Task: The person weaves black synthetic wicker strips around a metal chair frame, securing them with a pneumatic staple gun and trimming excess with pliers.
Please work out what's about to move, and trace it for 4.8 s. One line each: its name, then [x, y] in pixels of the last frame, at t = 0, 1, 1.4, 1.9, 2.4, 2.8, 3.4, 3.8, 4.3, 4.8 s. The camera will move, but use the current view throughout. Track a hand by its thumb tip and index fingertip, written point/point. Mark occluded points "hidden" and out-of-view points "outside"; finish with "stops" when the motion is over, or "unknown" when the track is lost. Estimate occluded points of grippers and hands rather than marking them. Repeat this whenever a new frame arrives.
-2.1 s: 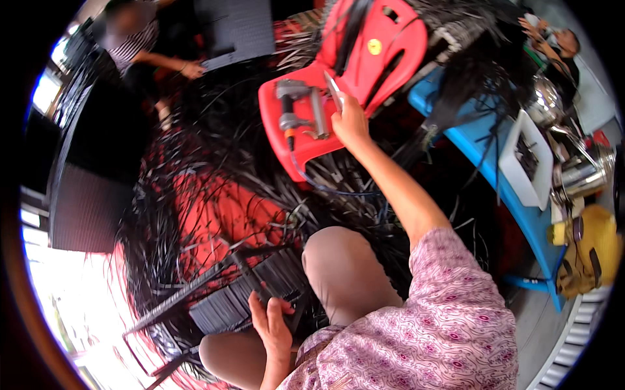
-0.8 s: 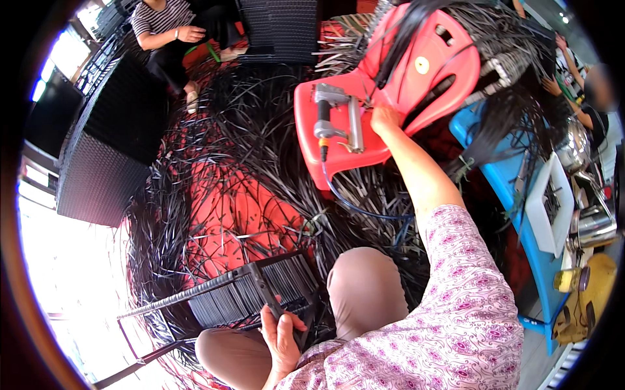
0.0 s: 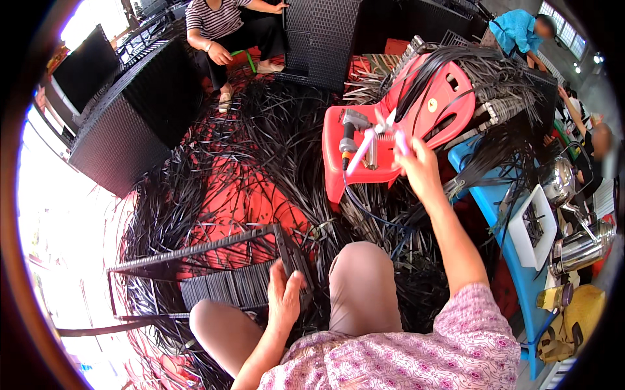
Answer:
pink-handled snips: [383, 131] [389, 299] [338, 288] [316, 281] [320, 279] [418, 273] [373, 278] stops
metal chair frame with black wicker: [215, 283] [215, 311] [212, 308] [208, 315] [208, 315] [225, 294] [254, 274] [257, 272] stops
left hand: [296, 274]/[289, 260] [285, 263]/[284, 245] [285, 263]/[283, 256] [289, 280]/[287, 277] [279, 252]/[278, 239] [311, 231]/[296, 207] [304, 210]/[289, 208] [303, 210]/[288, 207] [300, 202]/[289, 202] [298, 197]/[287, 200]
right hand: [397, 155]/[397, 152] [395, 334]/[357, 290] [354, 307]/[351, 271] [346, 291]/[331, 262] [344, 288]/[344, 270] [382, 292]/[416, 255] [356, 294]/[393, 259] stops

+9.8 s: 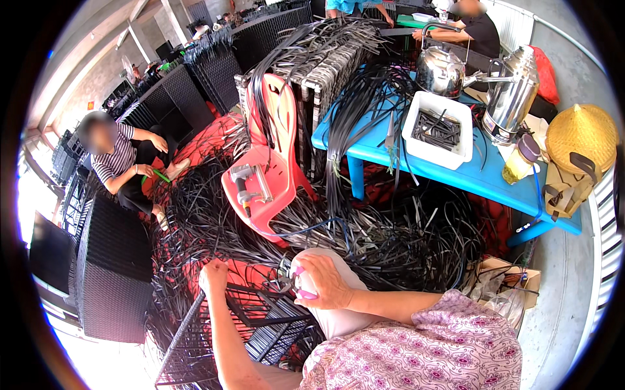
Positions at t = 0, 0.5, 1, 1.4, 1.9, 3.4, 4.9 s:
pink-handled snips: [294, 281] [362, 129] [371, 117] stops
metal chair frame with black wicker: [239, 327] [241, 329] [241, 327] [233, 322] [233, 315] [235, 317] [213, 342]
left hand: [226, 264]/[223, 269] [228, 265]/[225, 270] [228, 266]/[225, 271] [221, 258]/[221, 264] [223, 253]/[223, 262] [225, 255]/[223, 261] [229, 250]/[227, 254]
right hand: [300, 298]/[301, 258] [341, 152]/[375, 121] [325, 162]/[347, 126] [324, 288]/[326, 254] [322, 288]/[323, 255] [322, 288]/[323, 254] [324, 282]/[325, 250]

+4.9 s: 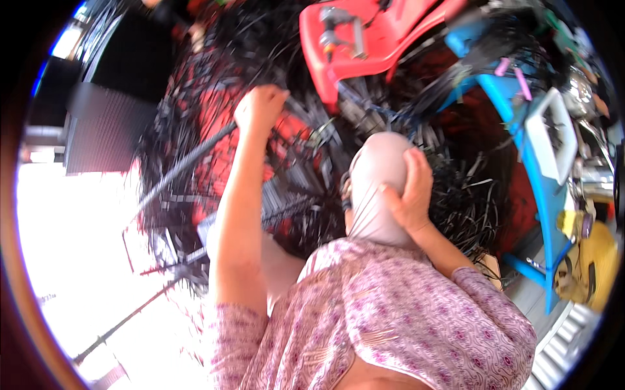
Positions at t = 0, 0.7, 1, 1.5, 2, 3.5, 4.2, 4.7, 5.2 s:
metal chair frame with black wicker: [215, 203] [261, 187] [263, 190] [260, 194] stops
left hand: [287, 91]/[279, 96] [281, 102]/[272, 108] [282, 106]/[272, 112] [283, 107]/[275, 111] [281, 106]/[272, 112] [282, 107]/[273, 114] stops

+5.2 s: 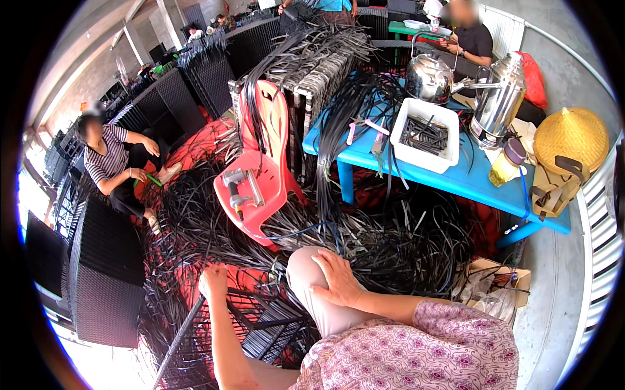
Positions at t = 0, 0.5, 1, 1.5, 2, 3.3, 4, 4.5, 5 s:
right hand: [315, 288]/[317, 256] [315, 288]/[317, 256] [314, 286]/[316, 254] [315, 288]/[317, 255] [315, 287]/[318, 255] [268, 322]/[259, 298] [360, 164]/[362, 150] [321, 218]/[321, 212] [291, 286]/[287, 261]

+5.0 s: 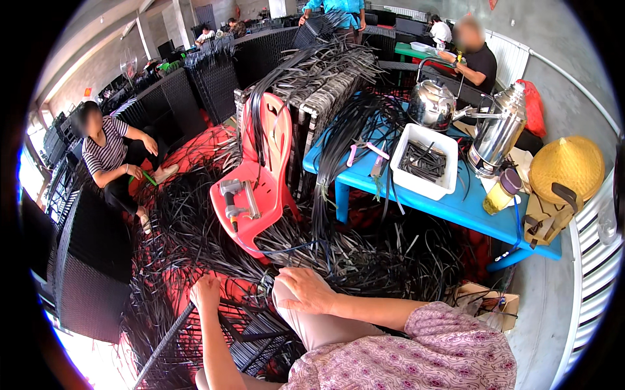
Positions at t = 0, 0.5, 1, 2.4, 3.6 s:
metal chair frame with black wicker: [228, 341] [227, 344] [229, 337] [227, 339] [230, 321]
right hand: [283, 302]/[281, 277] [294, 296]/[291, 274] [381, 249]/[380, 248] [387, 246]/[386, 249] [376, 245]/[375, 245]

